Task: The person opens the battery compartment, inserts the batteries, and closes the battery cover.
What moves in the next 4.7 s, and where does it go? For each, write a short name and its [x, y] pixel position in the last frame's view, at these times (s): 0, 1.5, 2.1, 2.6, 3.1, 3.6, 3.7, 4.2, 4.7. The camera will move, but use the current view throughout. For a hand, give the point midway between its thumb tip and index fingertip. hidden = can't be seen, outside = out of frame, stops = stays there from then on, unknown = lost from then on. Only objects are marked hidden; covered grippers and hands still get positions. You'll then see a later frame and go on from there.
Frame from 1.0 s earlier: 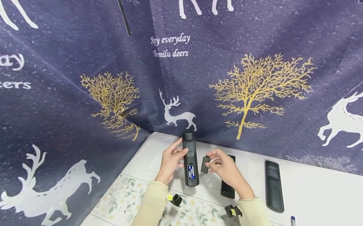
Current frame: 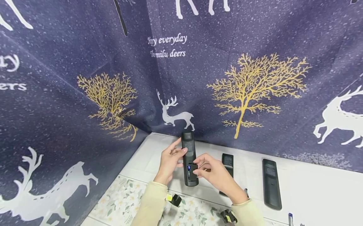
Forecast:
black rounded remote control: [189, 158] [191, 158] [191, 159] [192, 159] [192, 164] [192, 168] [192, 169] stops
black rounded battery cover: [193, 172] [192, 173] [193, 175] [193, 175] [193, 178] [193, 182] [193, 182] [191, 182] [190, 182]
left hand: [183, 143] [184, 143] [185, 144] [185, 144] [186, 150] [186, 155] [186, 156] [184, 159] [183, 159]
right hand: [193, 168] [197, 154] [195, 156] [195, 156] [195, 160] [194, 168] [194, 169] [192, 172] [190, 174]

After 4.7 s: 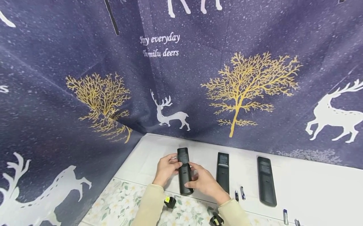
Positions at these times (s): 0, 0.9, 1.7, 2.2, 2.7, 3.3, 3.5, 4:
left hand: [178, 160] [179, 161] [179, 161] [179, 156] [184, 151] [198, 148] [202, 149] [214, 151]
right hand: [186, 174] [186, 176] [185, 176] [187, 173] [194, 168] [213, 163] [218, 164] [230, 166]

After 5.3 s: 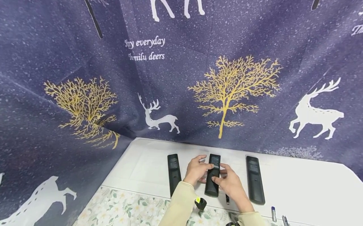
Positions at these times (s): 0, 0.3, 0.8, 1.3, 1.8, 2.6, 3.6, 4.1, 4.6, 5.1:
black rectangular remote control: [213, 175] [214, 174] [214, 169] [211, 165] stops
black rectangular battery cover: [212, 186] [213, 185] [214, 179] [211, 177] [209, 177] [210, 177] [210, 176] [218, 172] [224, 172] [224, 175]
left hand: [210, 162] [211, 163] [210, 156] [208, 152] stops
right hand: [217, 172] [216, 172] [216, 168] [211, 172] [209, 174] [210, 174] [211, 171] [220, 168] [227, 169] [227, 172]

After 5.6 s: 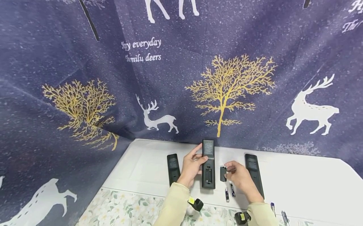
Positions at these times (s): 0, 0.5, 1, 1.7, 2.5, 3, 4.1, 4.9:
small dark battery: [227, 195] [227, 195] [227, 195] [227, 195] [227, 195] [227, 194] [222, 188] [214, 174]
right hand: [226, 172] [225, 173] [222, 173] [222, 192] [223, 200] [224, 198] [219, 185] [214, 171]

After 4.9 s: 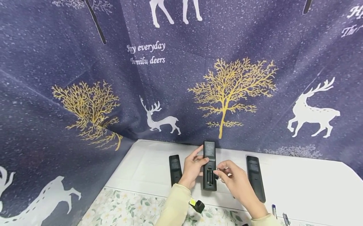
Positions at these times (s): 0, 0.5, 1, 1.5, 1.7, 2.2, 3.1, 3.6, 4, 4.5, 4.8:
small dark battery: [216, 175] [210, 178] stops
right hand: [215, 171] [209, 169] [208, 172] [212, 168] [217, 160] [214, 159] [214, 160] [215, 160] [215, 160] stops

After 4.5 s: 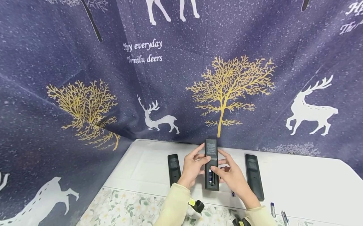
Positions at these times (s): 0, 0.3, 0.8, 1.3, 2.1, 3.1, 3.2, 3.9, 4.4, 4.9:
small dark battery: [234, 194] [234, 194] [234, 194] [234, 194] [233, 189] [229, 184] [228, 182] [219, 177] [215, 176] [215, 176]
right hand: [215, 158] [216, 158] [220, 158] [226, 167] [231, 192] [226, 185] [225, 182] [219, 178] [216, 182] [214, 184]

